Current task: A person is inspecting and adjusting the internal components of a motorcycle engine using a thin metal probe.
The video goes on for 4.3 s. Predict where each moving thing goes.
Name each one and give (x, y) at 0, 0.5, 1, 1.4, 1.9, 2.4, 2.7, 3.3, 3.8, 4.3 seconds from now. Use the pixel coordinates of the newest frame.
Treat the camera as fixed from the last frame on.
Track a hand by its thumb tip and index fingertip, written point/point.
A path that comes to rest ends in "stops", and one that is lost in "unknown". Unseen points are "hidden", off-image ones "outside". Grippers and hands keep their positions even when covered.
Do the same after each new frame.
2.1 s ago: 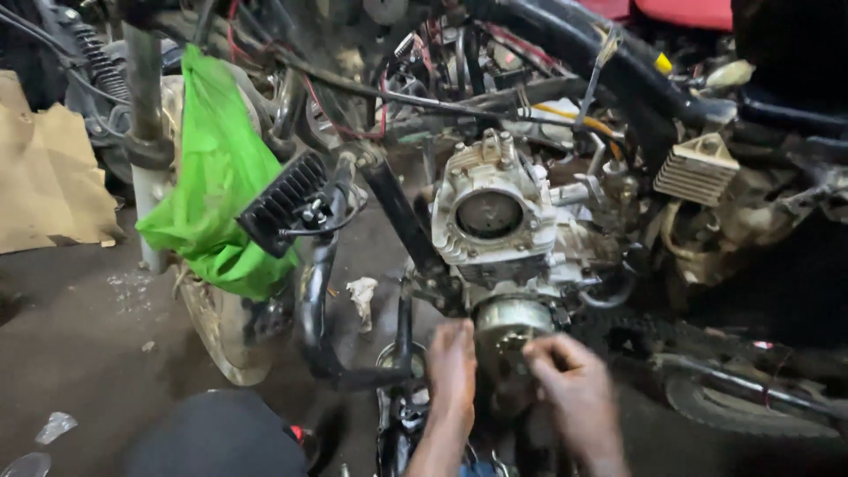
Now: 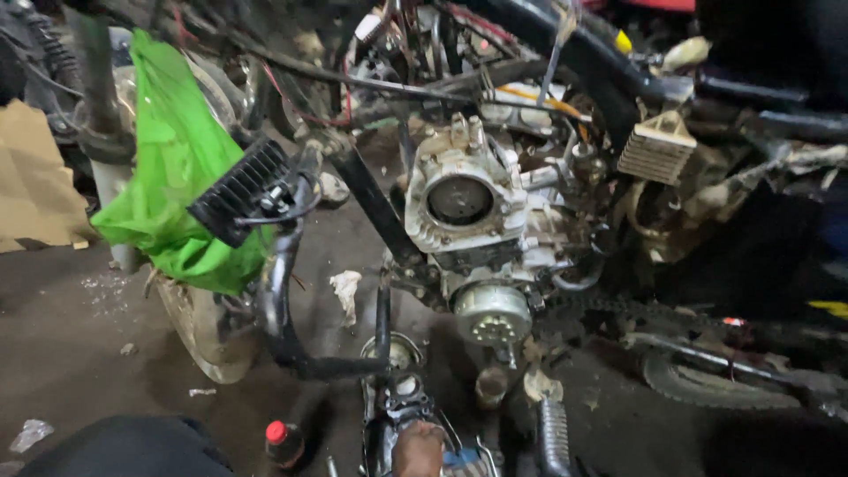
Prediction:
black-handled screwdriver: hidden (495, 309) (456, 251) (448, 248) (436, 238) (452, 241) (445, 244) (449, 246) (442, 240) (443, 236)
left hand: (439, 430)/(444, 436) (447, 301)/(453, 299) (449, 245)/(462, 238) (450, 224)/(453, 241) (432, 219)/(422, 239) (413, 229)/(428, 233) (415, 235)/(423, 238) (407, 226)/(418, 236) (406, 224)/(419, 232) (390, 228)/(401, 237)

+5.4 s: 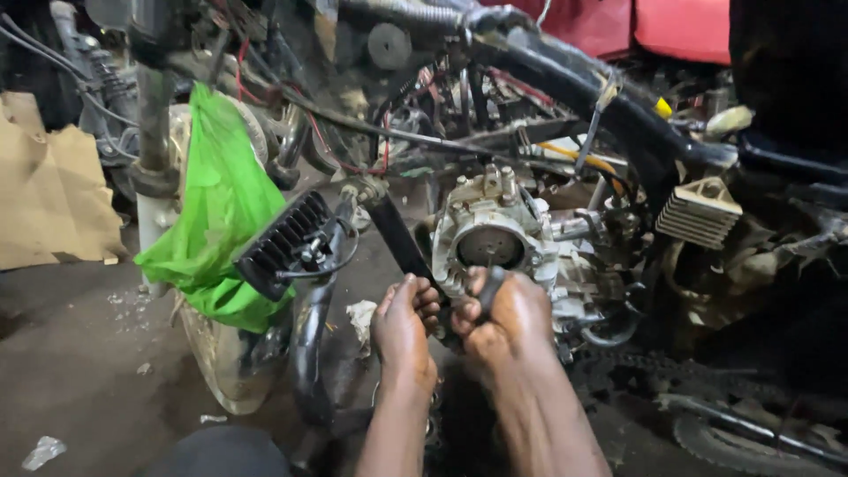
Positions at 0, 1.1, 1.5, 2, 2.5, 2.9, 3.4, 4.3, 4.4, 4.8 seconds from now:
black-handled screwdriver: (492, 284) (473, 281) (474, 294) (480, 282) (481, 291) (486, 283) (493, 285) (487, 277) (480, 295) (487, 275)
left hand: (411, 279)/(422, 285) (413, 281)/(425, 290) (414, 282)/(424, 289) (440, 277)/(453, 286) (468, 292)/(479, 286) (475, 285)/(479, 266) (479, 285)/(481, 270) (438, 289)/(462, 287) (422, 292)/(442, 292) (413, 280)/(431, 283)
right hand: (484, 285)/(476, 269) (473, 289)/(468, 279) (473, 289)/(466, 300) (483, 294)/(472, 305) (480, 296)/(474, 300) (464, 291)/(489, 271) (489, 300)/(491, 315) (450, 308)/(477, 307) (459, 311)/(478, 301) (467, 306)/(469, 307)

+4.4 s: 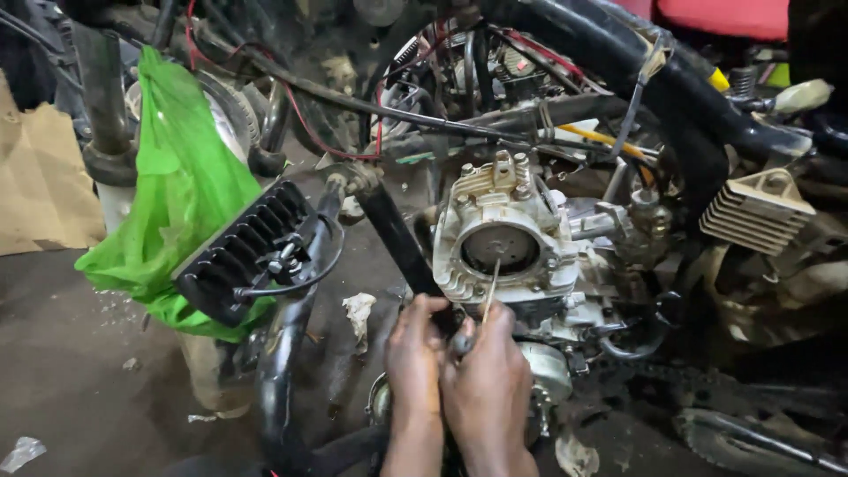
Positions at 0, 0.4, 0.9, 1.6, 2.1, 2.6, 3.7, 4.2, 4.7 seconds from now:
black-handled screwdriver: (486, 305) (495, 283) (491, 297) (493, 284) (492, 293) (490, 293) (489, 294) (488, 289) (487, 284)
left hand: (420, 299)/(442, 298) (408, 288)/(430, 290) (418, 286)/(436, 291) (470, 283)/(495, 279) (486, 311)/(495, 297) (479, 280)/(504, 288) (476, 323)/(489, 293) (503, 276)/(536, 294) (473, 320)/(483, 288)
right hand: (463, 324)/(485, 311) (472, 321)/(474, 320) (487, 329)/(484, 330) (482, 307)/(481, 334) (467, 324)/(484, 327) (472, 319)/(477, 332) (470, 333)/(483, 338) (492, 314)/(489, 323) (450, 323)/(467, 327)

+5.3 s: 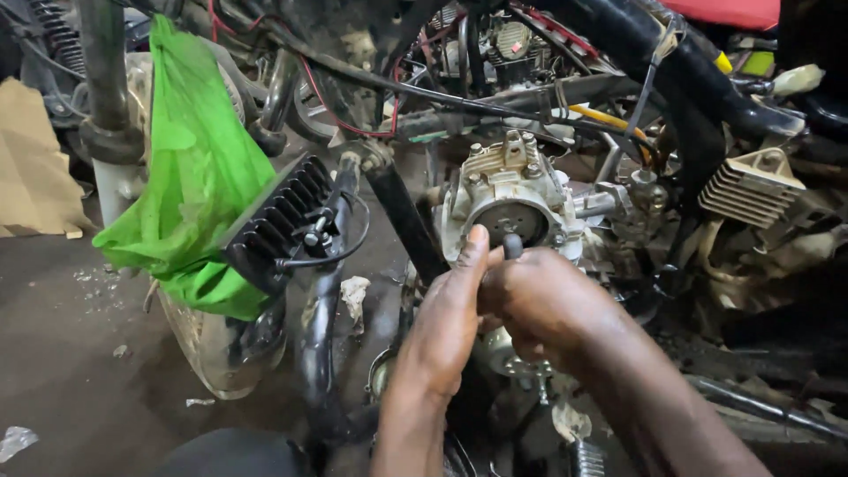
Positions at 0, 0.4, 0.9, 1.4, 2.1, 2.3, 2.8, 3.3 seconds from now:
black-handled screwdriver: (513, 248) (507, 252) (495, 258) (508, 256) (538, 328) (556, 331) (548, 334) hidden
left hand: (479, 235)/(518, 254) (507, 260)/(515, 295) (485, 288)/(488, 271) (505, 266)/(501, 236) (501, 247)/(507, 230) (511, 250)/(514, 231) (506, 238)/(508, 231) (530, 242)/(513, 237)
right hand: (505, 314)/(496, 320) (473, 288)/(466, 310) (461, 302)/(466, 300) (482, 318)/(485, 290) (510, 328)/(502, 304) (512, 335)/(513, 303) (517, 341)/(507, 319) (520, 325)/(507, 314)

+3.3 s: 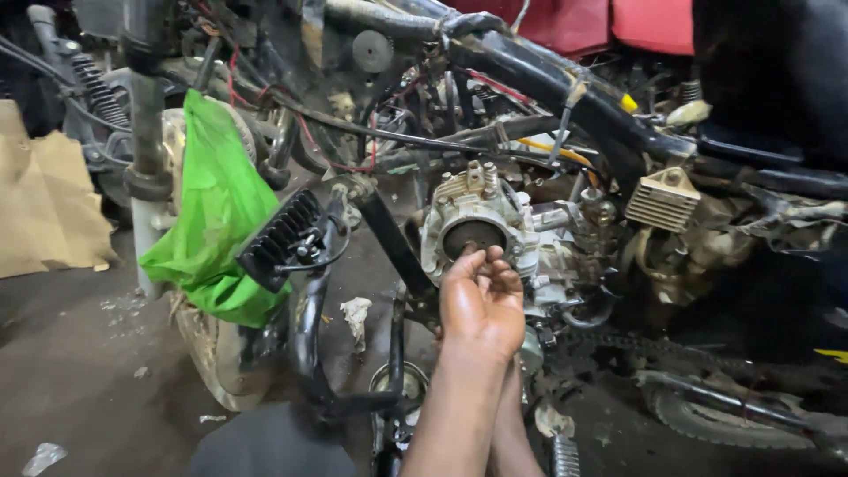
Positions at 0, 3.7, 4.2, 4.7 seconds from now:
left hand: (488, 257)/(477, 254) (453, 268)/(466, 253) stops
right hand: (483, 327)/(474, 319) (496, 422)/(493, 416) (487, 284)/(487, 293) (495, 278)/(495, 281)

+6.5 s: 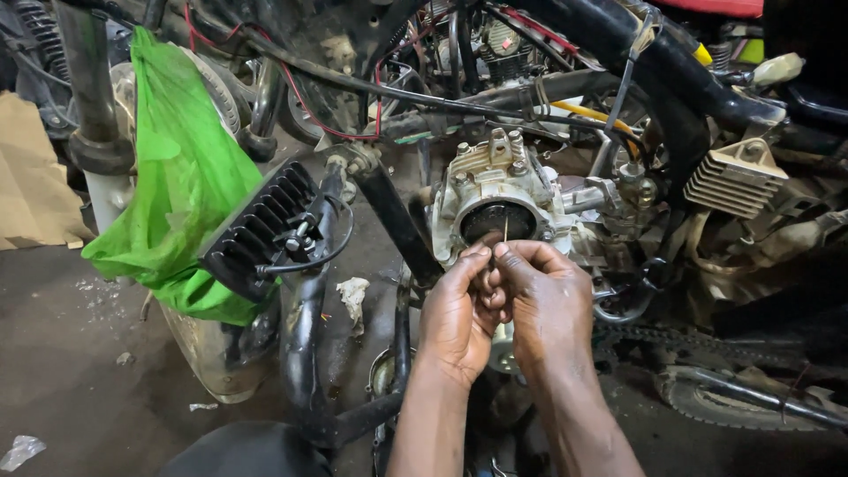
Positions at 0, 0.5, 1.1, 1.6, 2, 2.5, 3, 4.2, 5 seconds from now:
thin metal probe: (506, 231) (504, 232) (497, 232) (495, 236) (493, 229) (494, 235) (496, 232) (474, 240) (499, 246)
left hand: (486, 254)/(495, 240) (485, 254)/(493, 241) (482, 252)/(492, 242) (481, 250)/(490, 251) (477, 246)/(489, 251) (478, 248)/(495, 250) (478, 244)/(496, 244) (454, 239)/(501, 239) (445, 254)/(499, 225)
right hand: (496, 246)/(496, 250) (493, 249)/(494, 253) (488, 248)/(488, 250) (488, 252)/(486, 255) (486, 249)/(479, 253) (490, 255)/(483, 257) (491, 249)/(485, 253) (476, 264)/(475, 267) (501, 266)/(497, 277)

